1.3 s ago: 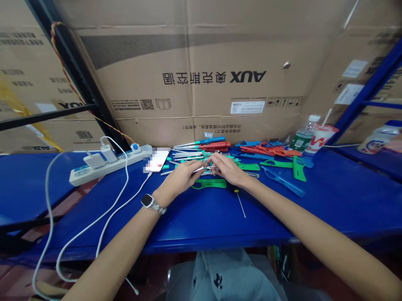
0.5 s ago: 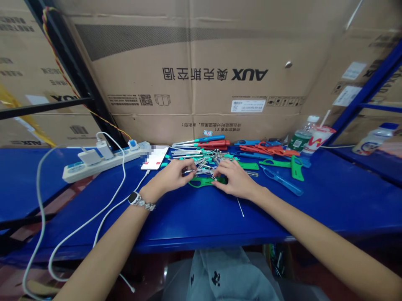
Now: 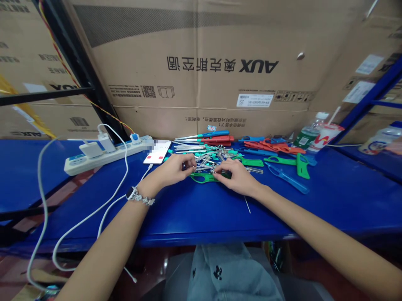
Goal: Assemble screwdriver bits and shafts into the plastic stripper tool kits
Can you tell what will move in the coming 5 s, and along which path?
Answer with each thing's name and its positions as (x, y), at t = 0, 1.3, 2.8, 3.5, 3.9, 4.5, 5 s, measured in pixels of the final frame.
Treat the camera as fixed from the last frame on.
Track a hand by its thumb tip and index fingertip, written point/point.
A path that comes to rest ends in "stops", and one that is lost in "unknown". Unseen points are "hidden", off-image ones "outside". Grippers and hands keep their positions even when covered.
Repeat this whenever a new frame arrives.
green lighter casing half (base): (207, 178) (207, 178) (218, 180) (219, 180) (218, 179) stops
metal lighter tube assembly with teal collar: (193, 172) (194, 173) (159, 183) (161, 182) (164, 181) stops
left hand: (194, 169)/(194, 171) (194, 173)/(194, 174) (208, 180)/(209, 181) (212, 181)/(207, 184) (212, 181)/(208, 182) (214, 179)/(211, 170) (215, 183)/(213, 171)
right hand: (214, 175)/(214, 177) (213, 176)/(213, 177) (215, 186)/(209, 182) (214, 172)/(216, 172) (218, 177)/(219, 175) stops

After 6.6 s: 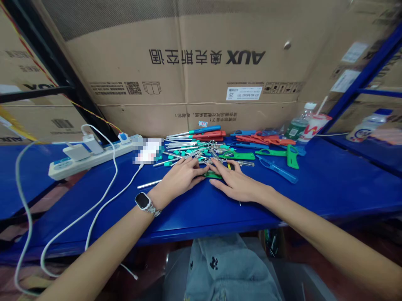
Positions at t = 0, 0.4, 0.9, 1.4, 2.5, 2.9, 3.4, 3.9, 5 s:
green lighter casing half (base): (210, 176) (210, 174) (204, 175) (201, 176) (197, 177) stops
metal lighter tube assembly with teal collar: (155, 182) (155, 182) (191, 174) (189, 173) (146, 180) (145, 180) (144, 180) (147, 181) (145, 188)
left hand: (204, 177)/(209, 169) (204, 177)/(208, 171) (200, 183)/(200, 167) (193, 178)/(198, 173) (191, 172)/(193, 176) (191, 173)/(194, 176) (192, 172)/(194, 174) (190, 171)/(192, 175) (190, 173)/(190, 178)
right hand: (210, 182)/(205, 159) (213, 186)/(210, 167) (215, 184)/(210, 170) (201, 172)/(198, 170) (200, 171)/(202, 175) (200, 171)/(202, 175) (200, 170)/(200, 174) (203, 169)/(202, 174) (203, 171)/(203, 175)

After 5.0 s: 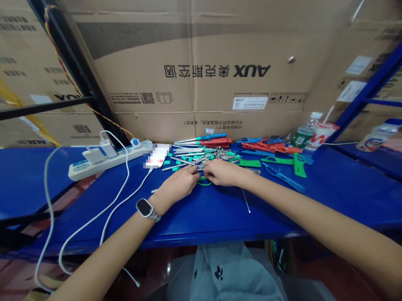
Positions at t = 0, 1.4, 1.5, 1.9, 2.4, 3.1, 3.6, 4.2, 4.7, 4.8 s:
green lighter casing half (base): (205, 181) (224, 177) stops
metal lighter tube assembly with teal collar: (155, 191) (164, 179) (168, 180) (168, 180) (168, 180) (168, 180) (168, 180) hidden hidden hidden
small teal trigger piece: hidden hidden hidden hidden (213, 164) (209, 159) (213, 164) (211, 170) (206, 174) (206, 174)
left hand: (197, 178)/(197, 183) (196, 181)/(205, 175) (193, 180)/(204, 172) (198, 157)/(205, 156) (215, 169)/(214, 157) (213, 160)/(214, 161) (213, 158)/(208, 170) (207, 172)/(208, 172) (202, 172)/(204, 173) (202, 172)/(204, 174)
right hand: (210, 176)/(209, 181) (207, 187)/(205, 171) (212, 174)/(207, 164) (212, 158)/(212, 157) (213, 160)/(217, 163) (212, 168)/(213, 163) (213, 167)/(214, 169) (217, 171)/(212, 170) (216, 174)/(214, 165) (217, 175)/(213, 166)

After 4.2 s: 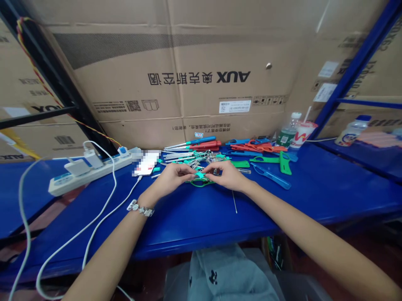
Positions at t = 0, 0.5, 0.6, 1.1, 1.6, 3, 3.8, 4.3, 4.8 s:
left hand: (196, 176)/(197, 177) (192, 177)/(194, 178) (192, 177)/(194, 178) (196, 180)/(196, 181) (196, 180)/(197, 182) (194, 185)/(195, 189) (195, 184)/(195, 189) (193, 183)/(194, 187) (204, 186)/(201, 179)
right hand: (206, 175)/(202, 174) (207, 178)/(204, 169) (207, 179)/(204, 170) (207, 178)/(202, 172) (202, 181)/(200, 174) (201, 178)/(202, 180) (200, 179)/(203, 180) (200, 182)/(201, 182) (201, 194)/(197, 179)

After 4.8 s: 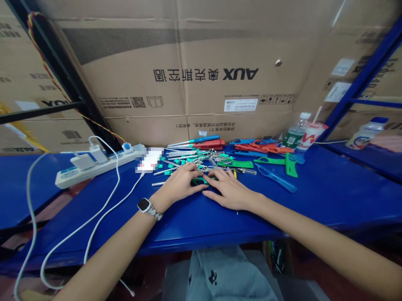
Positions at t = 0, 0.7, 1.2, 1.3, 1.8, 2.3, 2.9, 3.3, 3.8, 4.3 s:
green lighter casing half (base): (202, 181) (214, 181) (214, 181) (214, 181) (214, 181) (214, 181) (208, 183) stops
metal lighter tube assembly with teal collar: hidden (161, 184) (161, 184) (161, 184) (161, 184) (173, 182) (186, 180) stops
green lighter casing half (cover): (242, 165) (242, 165) (233, 162) (233, 162) (220, 157) (212, 170) (207, 178) stops
left hand: (206, 185)/(204, 178) (211, 187)/(209, 177) (223, 165)/(224, 162) (224, 164)/(224, 160) (213, 159)/(215, 158) (204, 180)/(204, 167) (188, 184)/(187, 180) (186, 182)/(187, 181) stops
right hand: (203, 193)/(200, 177) (224, 178)/(215, 173) (238, 165)/(231, 159) (237, 165)/(231, 160) (222, 162)/(216, 158) (212, 177)/(209, 169) (210, 184)/(206, 174) (212, 185)/(207, 176) (210, 186)/(204, 177) (208, 187)/(202, 178)

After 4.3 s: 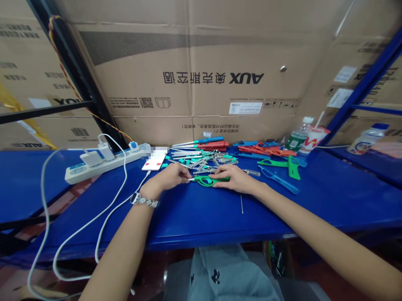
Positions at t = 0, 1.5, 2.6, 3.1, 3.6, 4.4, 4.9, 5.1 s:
green lighter casing half (base): (210, 183) (211, 183) (208, 184) (203, 184) (208, 181) (211, 171) (209, 181) (183, 181)
metal lighter tube assembly with teal collar: (191, 179) (191, 179) (165, 184) (166, 182) (164, 177) (171, 144) (202, 127) (205, 127)
green lighter casing half (cover): (210, 180) (211, 180) (209, 180) (204, 181) (210, 176) (213, 166) (215, 179) (188, 179)
left hand: (190, 182)/(192, 181) (194, 183)/(195, 180) (214, 189)/(206, 184) (211, 190)/(206, 183) (209, 182)/(210, 177) (201, 163)/(200, 153) (215, 142)/(218, 149) (208, 150)/(207, 156)
right hand: (213, 187)/(207, 178) (207, 188)/(202, 179) (213, 181)/(215, 179) (207, 180)/(211, 180) (206, 178)/(213, 177) (212, 172)/(216, 179) (206, 166)/(211, 182) (211, 172)/(213, 180)

